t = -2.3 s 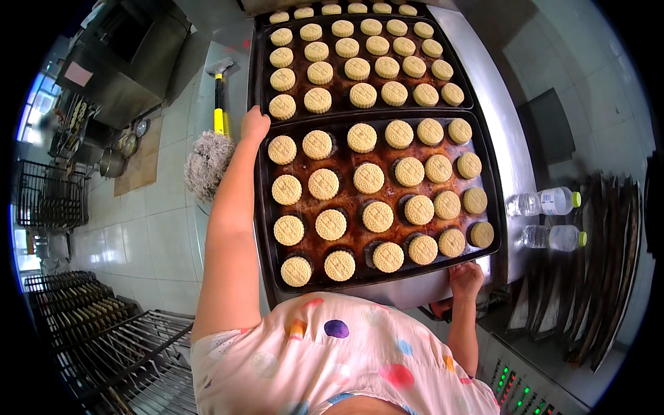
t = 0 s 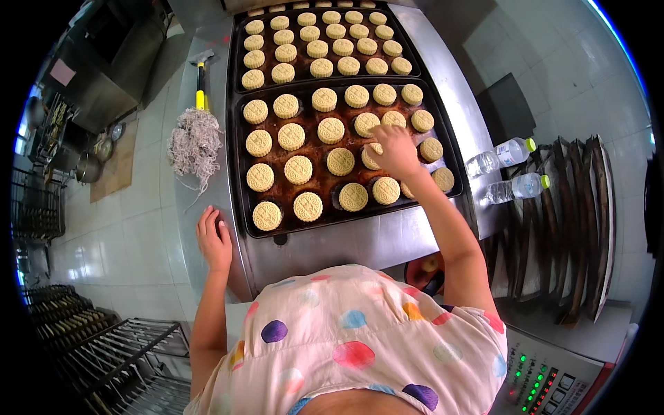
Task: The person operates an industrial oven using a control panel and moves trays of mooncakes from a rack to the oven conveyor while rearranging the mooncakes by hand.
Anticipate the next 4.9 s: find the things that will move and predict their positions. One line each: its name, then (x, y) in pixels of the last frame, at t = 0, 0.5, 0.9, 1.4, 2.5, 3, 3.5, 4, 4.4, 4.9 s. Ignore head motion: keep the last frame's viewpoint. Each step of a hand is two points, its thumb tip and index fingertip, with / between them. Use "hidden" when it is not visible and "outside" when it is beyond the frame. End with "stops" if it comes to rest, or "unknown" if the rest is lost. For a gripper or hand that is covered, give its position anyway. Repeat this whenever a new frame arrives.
left hand: (220, 224)/(217, 213) (221, 226)/(218, 216) (221, 228)/(218, 218) (221, 230)/(217, 219) (260, 233)/(239, 215) (264, 232)/(241, 215) (264, 232)/(241, 215) (252, 239)/(234, 226) (246, 282)/(229, 268) (273, 264)/(250, 250)
right hand: (370, 147)/(374, 131) (360, 136)/(364, 115) (358, 131)/(359, 109) (437, 189)/(441, 179) (418, 233)/(421, 224) (422, 201)/(416, 200) (420, 203)/(416, 201) (387, 251)/(386, 239) (389, 253)/(386, 241) (338, 264)/(327, 257)

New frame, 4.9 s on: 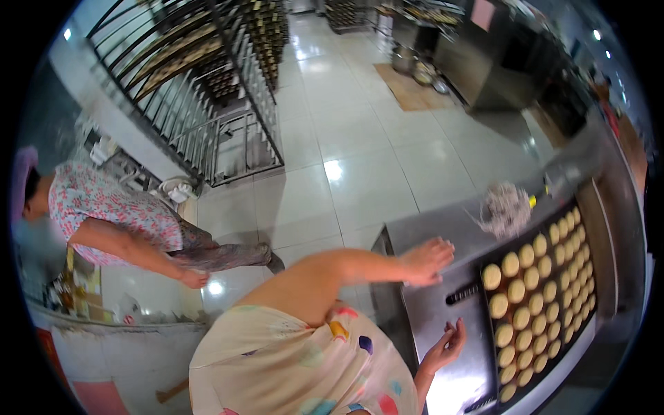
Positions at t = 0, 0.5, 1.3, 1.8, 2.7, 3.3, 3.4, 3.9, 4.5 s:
dark baking tray of mooncakes: hidden hidden (152, 28) (150, 30) (131, 67) (125, 69) (131, 64) (132, 53) (150, 66)
left hand: (438, 277)/(451, 256) (311, 229)/(314, 217) (128, 83)/(133, 82) (118, 52)/(125, 50) (102, 94)/(116, 79) (131, 55)/(145, 55) (141, 47)/(154, 48) (153, 25)/(161, 27) unknown
right hand: (453, 333)/(459, 323) (365, 208)/(365, 197) (201, 29)/(202, 27) (190, 1)/(191, 4) (178, 73)/(191, 59) (117, 115)/(134, 106) (116, 113)/(134, 105) (96, 127)/(108, 129) (92, 115)/(98, 114)

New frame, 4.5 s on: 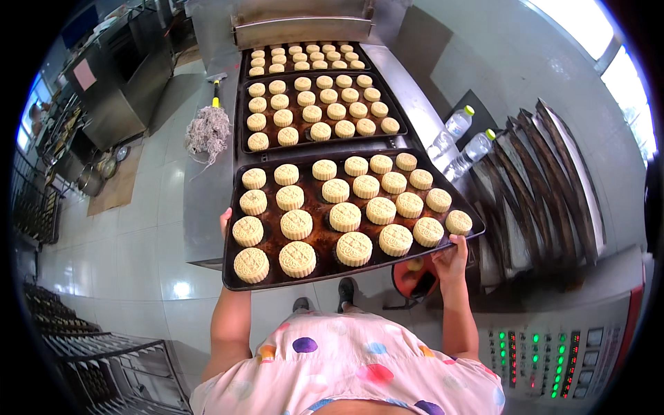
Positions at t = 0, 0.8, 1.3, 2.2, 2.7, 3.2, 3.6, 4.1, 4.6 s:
dark baking tray of mooncakes: (348, 215) (343, 206) (341, 211) (336, 209) stops
round pale mooncake: (409, 204) (409, 204) (409, 204) (393, 208) (390, 203) stops
round pale mooncake: (381, 211) (381, 211) (381, 211) (381, 211) (363, 215) stops
round pale mooncake: (344, 217) (344, 217) (344, 217) (344, 217) (344, 217) (335, 221) (334, 222) (332, 212) (332, 212)
right hand: (452, 237)/(444, 233) (425, 253)/(415, 242) (415, 252)/(405, 246) (387, 217)/(388, 192) (346, 232)/(350, 206) (326, 232)/(329, 207) (330, 230)/(329, 213) (350, 220)/(354, 199) (355, 220)/(358, 203)

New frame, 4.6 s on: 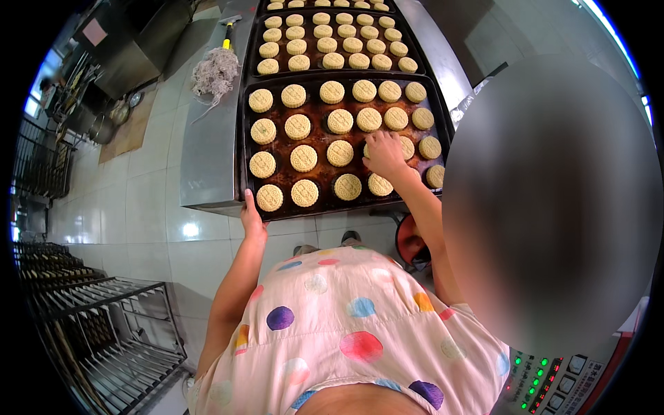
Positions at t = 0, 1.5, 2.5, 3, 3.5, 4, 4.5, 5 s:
dark baking tray of mooncakes: (347, 141) (344, 138) (350, 133) (348, 127) (347, 125) (323, 116) stops
round pale mooncake: (377, 150) (373, 137) stops
left hand: (247, 190)/(256, 192) (247, 189)/(259, 196) (264, 199)/(271, 204) (262, 192)/(269, 197) (260, 190)/(266, 196) (289, 217)/(299, 224) (195, 340)/(203, 339) (140, 406)/(142, 400)
right hand: (367, 159)/(372, 142) (340, 152)/(343, 145) (409, 186)/(406, 193) (405, 178)/(403, 184) (404, 177)/(401, 186) (375, 199)/(371, 197) (232, 271)/(227, 269) (97, 326)/(97, 325)

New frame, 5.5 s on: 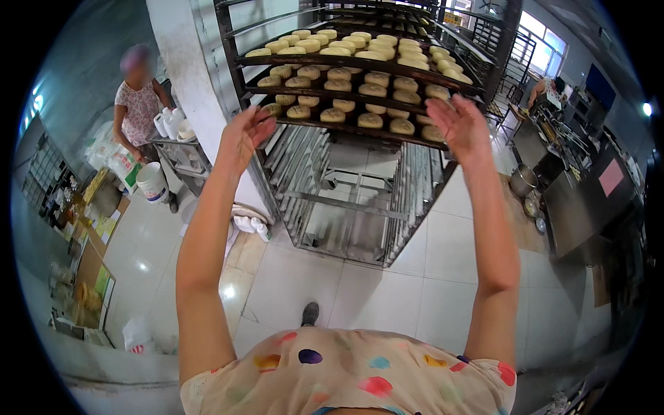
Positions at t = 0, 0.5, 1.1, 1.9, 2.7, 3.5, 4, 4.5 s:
dark baking tray of mooncakes: (355, 54) (346, 54) (362, 100) (356, 346) outside outside (360, 402) (362, 403)
left hand: (250, 107)/(261, 108) (273, 55)/(284, 56) (202, 80)/(222, 74) (189, 281)/(217, 274) (282, 279)/(303, 293) (365, 294)/(376, 317) (356, 301)/(358, 316) (360, 298)/(362, 308)
right hand: (456, 98)/(446, 98) (452, 79)/(450, 82) (517, 133)/(514, 120) (487, 383)/(473, 369) outside outside outside outside

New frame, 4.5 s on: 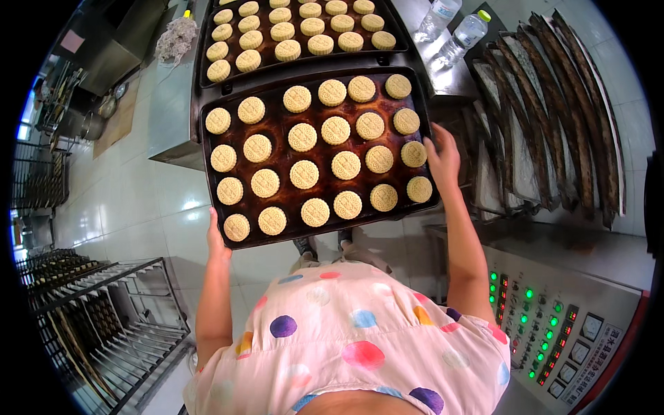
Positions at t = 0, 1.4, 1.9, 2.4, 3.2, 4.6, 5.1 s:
left hand: (212, 208)/(227, 205) (212, 209)/(227, 204) (212, 209)/(227, 204) (213, 200)/(226, 203) (214, 195)/(226, 199) (229, 197)/(251, 209) (218, 199)/(236, 208)
right hand: (427, 141)/(436, 128) (366, 100)/(371, 79) (443, 134)/(450, 127) (443, 176)/(434, 178) (443, 168)/(436, 171) (448, 166)/(441, 163) (444, 170)/(438, 172)

